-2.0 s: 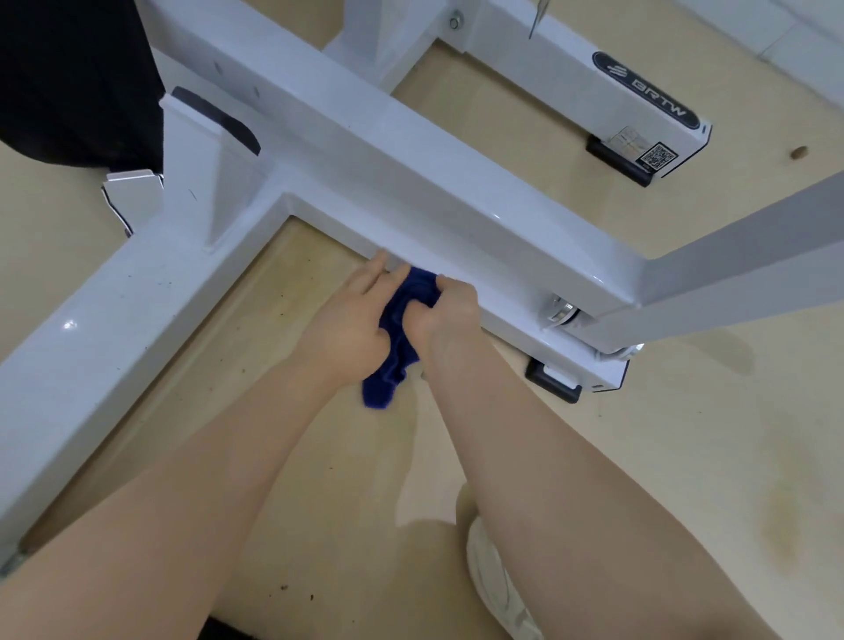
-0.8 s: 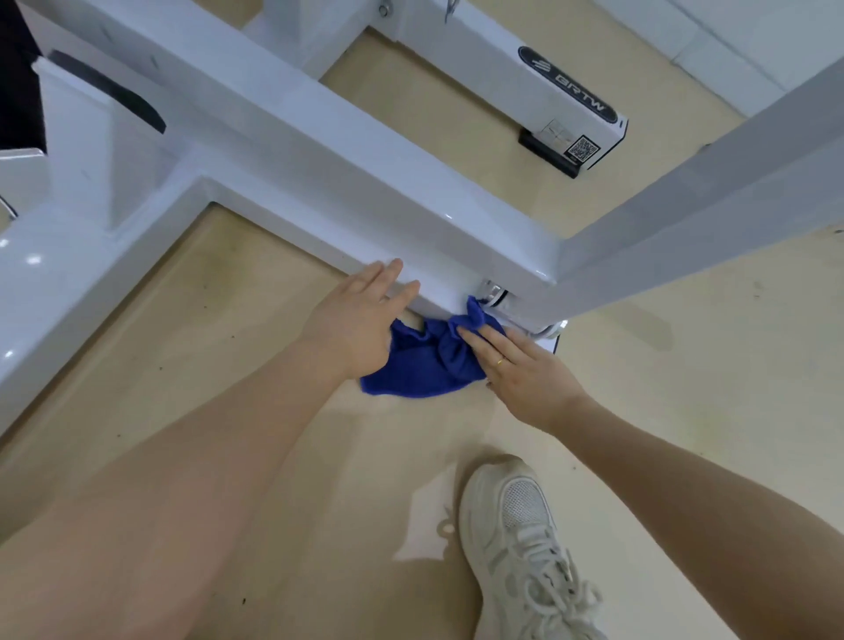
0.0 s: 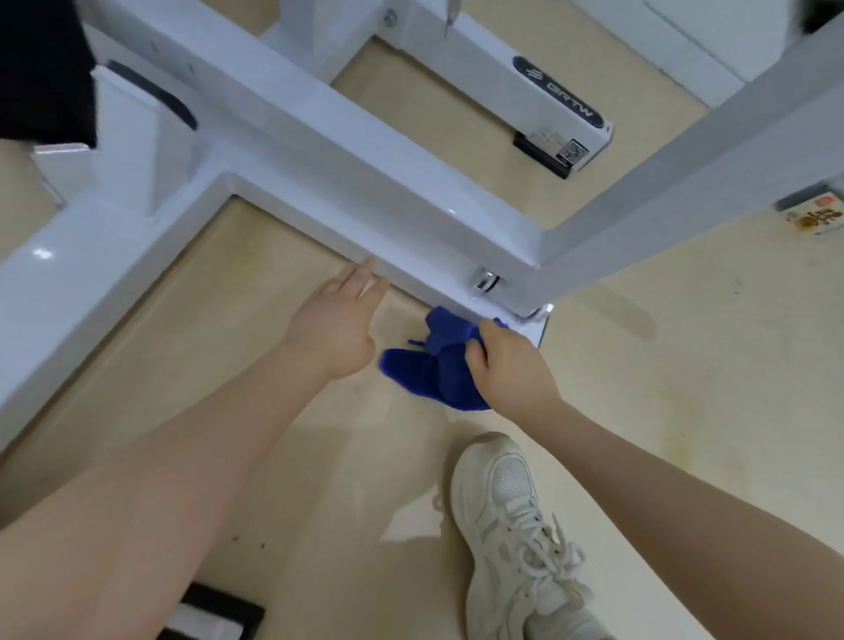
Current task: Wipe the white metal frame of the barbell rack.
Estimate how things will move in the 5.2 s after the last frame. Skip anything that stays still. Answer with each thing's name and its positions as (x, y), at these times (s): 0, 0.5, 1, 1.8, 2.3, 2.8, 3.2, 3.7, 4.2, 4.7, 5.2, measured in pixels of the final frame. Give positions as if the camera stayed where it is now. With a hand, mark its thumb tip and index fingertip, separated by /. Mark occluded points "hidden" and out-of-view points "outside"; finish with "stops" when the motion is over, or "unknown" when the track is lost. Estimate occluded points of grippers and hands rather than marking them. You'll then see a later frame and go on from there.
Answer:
blue cleaning cloth: (442, 362) (202, 329) (105, 174) (123, 105) (120, 111) (74, 208) (29, 331) (3, 361) (30, 340) (117, 213) (120, 181)
left hand: (363, 326)/(383, 263) (67, 348)/(64, 269) (84, 323)/(54, 242) (80, 328)/(48, 239) (78, 327)/(49, 239) (59, 328)/(35, 272) outside outside outside outside (32, 348)/(43, 285)
right hand: (473, 336)/(481, 357) (220, 283)/(235, 263) (113, 200)/(53, 147) (166, 149)/(145, 133) (177, 157)/(146, 141) (150, 236)/(48, 192) outside outside outside (166, 270)/(78, 219) (196, 227)/(102, 178)

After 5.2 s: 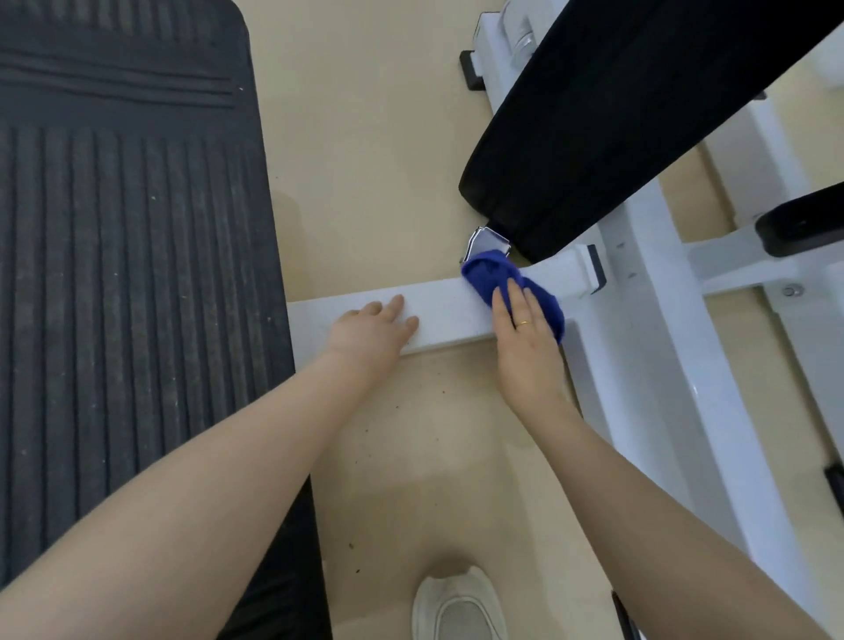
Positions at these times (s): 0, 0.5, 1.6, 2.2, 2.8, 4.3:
blue cleaning cloth: (512, 286) (506, 283) (460, 365) (400, 372) (357, 394) (487, 249)
left hand: (387, 339)/(419, 305) (386, 347)/(416, 307) (390, 329)/(421, 301) (369, 328)/(403, 310) (315, 296)/(318, 292) (337, 310)/(356, 284)
right hand: (522, 342)/(505, 279) (523, 341)/(512, 285) (485, 354)/(484, 337) (405, 376)/(409, 353) (391, 385)/(384, 372) (460, 276)/(447, 270)

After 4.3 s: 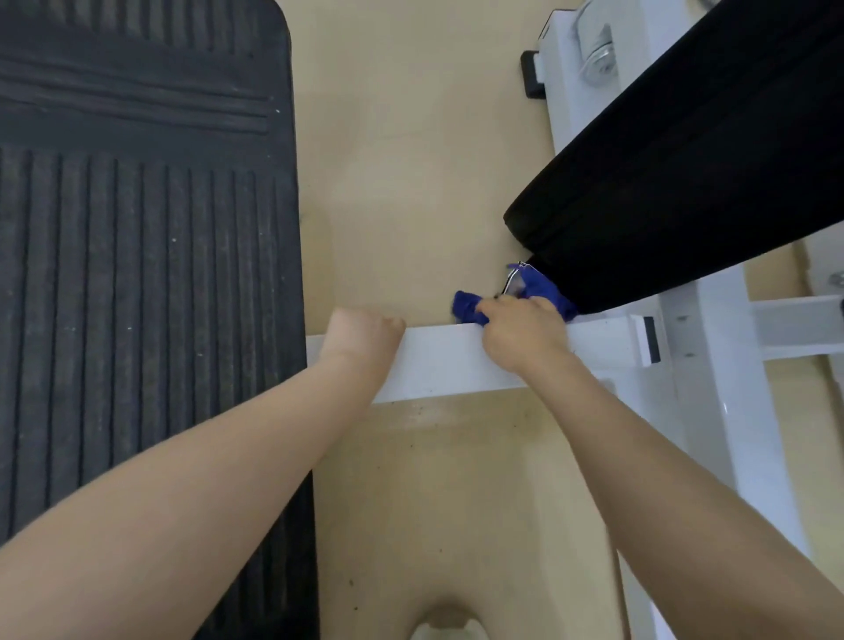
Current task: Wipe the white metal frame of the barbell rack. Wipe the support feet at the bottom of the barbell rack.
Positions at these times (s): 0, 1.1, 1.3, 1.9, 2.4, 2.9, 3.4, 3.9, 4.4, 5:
blue cleaning cloth: (527, 293) (524, 321) (460, 342) (598, 322) (615, 343) (554, 352) (588, 404) (578, 467) hidden hidden
left hand: (360, 348)/(383, 319) (359, 346)/(381, 338) (361, 353)/(384, 338) (428, 371)/(467, 346) (418, 381)/(466, 348) (420, 385)/(465, 348) (416, 387)/(462, 350) (474, 398)/(492, 361) unknown
right hand: (494, 320)/(481, 307) (493, 366)/(488, 335) (450, 425)/(430, 376) (591, 373)/(575, 331) (608, 408)/(587, 355) (547, 410)/(536, 359) (592, 406)/(607, 379) (635, 467)/(616, 450) unknown

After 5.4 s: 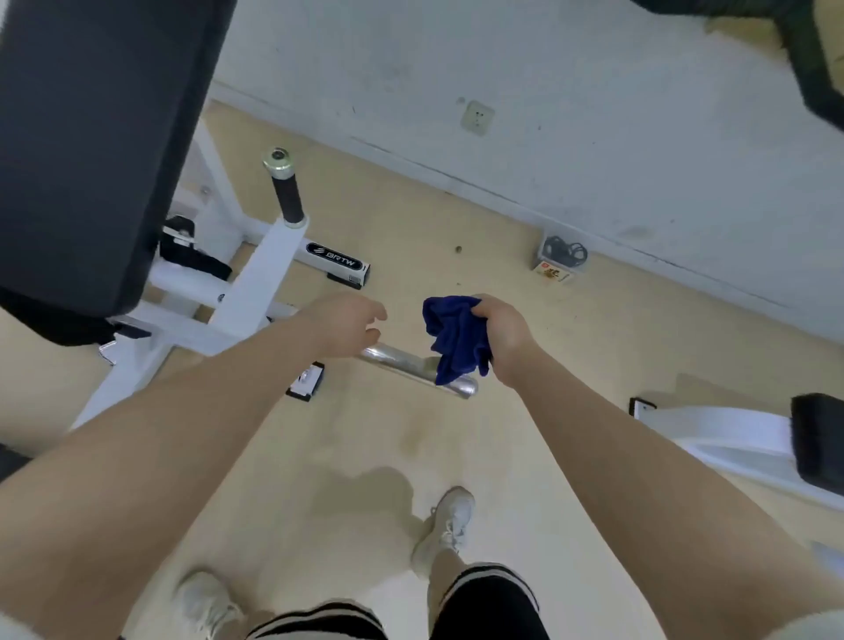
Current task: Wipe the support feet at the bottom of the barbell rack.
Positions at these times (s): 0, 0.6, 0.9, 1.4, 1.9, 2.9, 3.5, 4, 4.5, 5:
blue cleaning cloth: (458, 337) (485, 181) (460, 124) (415, 135) (341, 209) (269, 232) (259, 228) stops
left hand: (378, 326)/(386, 308) (412, 196)/(408, 198) (389, 162)/(385, 168) (369, 170)/(359, 174) (310, 245)/(299, 240) (281, 244)/(274, 238) stops
right hand: (487, 327)/(474, 313) (500, 172)/(480, 181) (467, 118)/(460, 122) (410, 123)/(400, 125) (339, 200)/(330, 203) (293, 243)/(273, 235) (271, 235)/(253, 232) (272, 230)/(255, 230) (259, 231)/(254, 229) (258, 226)/(246, 219)

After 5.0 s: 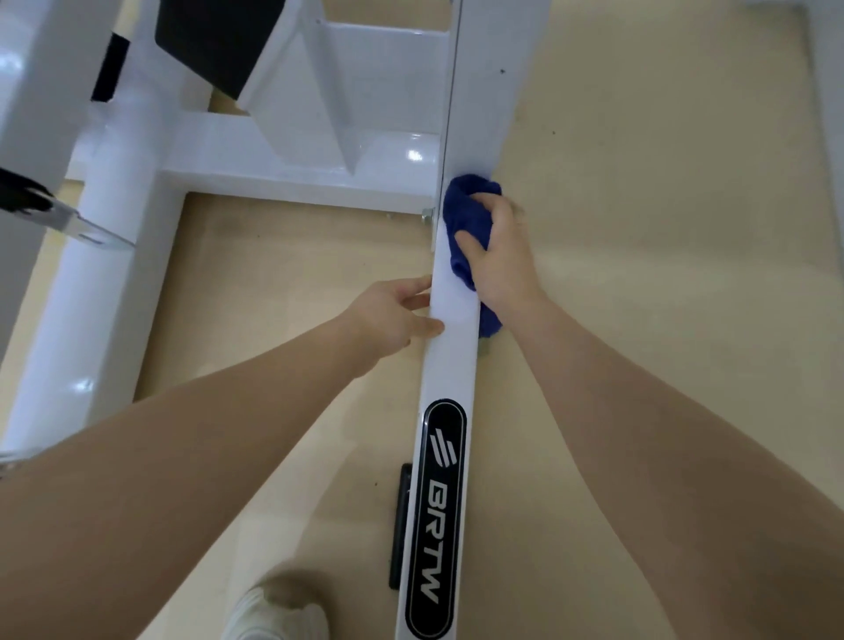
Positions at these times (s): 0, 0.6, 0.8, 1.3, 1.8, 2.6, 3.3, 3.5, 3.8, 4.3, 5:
blue cleaning cloth: (470, 238) (462, 419) (467, 371) (470, 463) (455, 475) (430, 486) (432, 459) (439, 332) (443, 353) (447, 289) (450, 265)
left hand: (443, 325)/(445, 277) (443, 326)/(416, 286) (443, 332)/(410, 300) (430, 431)/(431, 379) (431, 429)/(427, 378) (354, 404)/(365, 399) (365, 367)/(381, 366) (361, 360)/(376, 357) (362, 370)/(384, 347) (415, 360)/(422, 325) (441, 382)/(440, 319)
right hand: (465, 231)/(474, 192) (450, 378)/(478, 348) (452, 333)/(478, 309) (445, 424)/(463, 382) (433, 474)/(477, 405) (381, 519)/(382, 468) (386, 484)/(404, 436) (395, 327)/(411, 308) (397, 353)/(409, 328) (406, 279)/(415, 263) (441, 294)/(436, 235)

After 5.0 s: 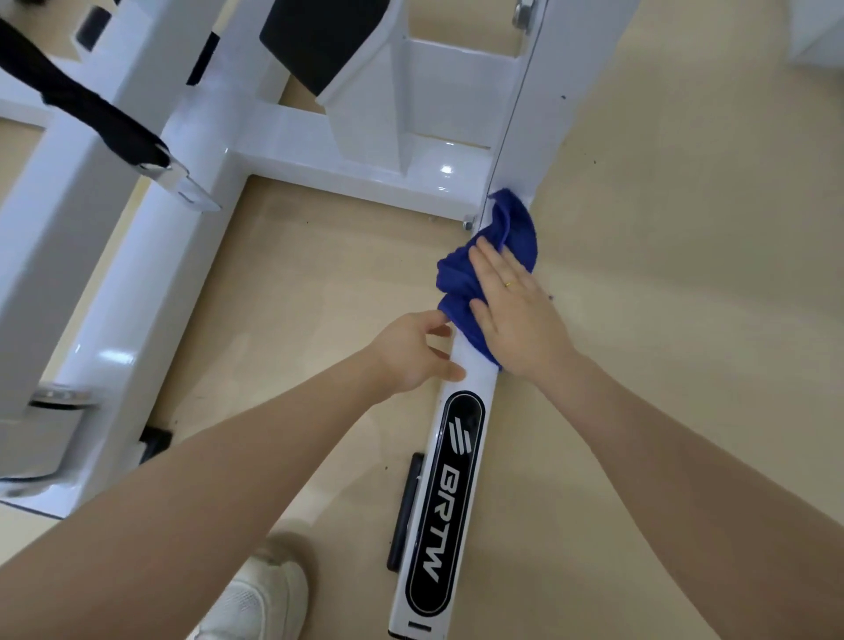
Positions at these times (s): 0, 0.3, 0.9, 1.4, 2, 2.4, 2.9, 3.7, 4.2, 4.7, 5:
blue cleaning cloth: (485, 268) (492, 238) (484, 364) (471, 378) (470, 357) (537, 287) (579, 57) outside hidden hidden outside
left hand: (465, 375)/(470, 318) (459, 376)/(474, 315) (460, 377)/(474, 313) (450, 373)/(479, 316) (425, 361)/(476, 319) (467, 258)/(480, 227) outside outside outside outside unknown
right hand: (474, 294)/(476, 240) (491, 258)/(493, 209) (477, 368)/(509, 330) (473, 401)/(497, 337) (471, 365)/(509, 314) (560, 252)/(572, 242) (575, 79)/outside outside unknown

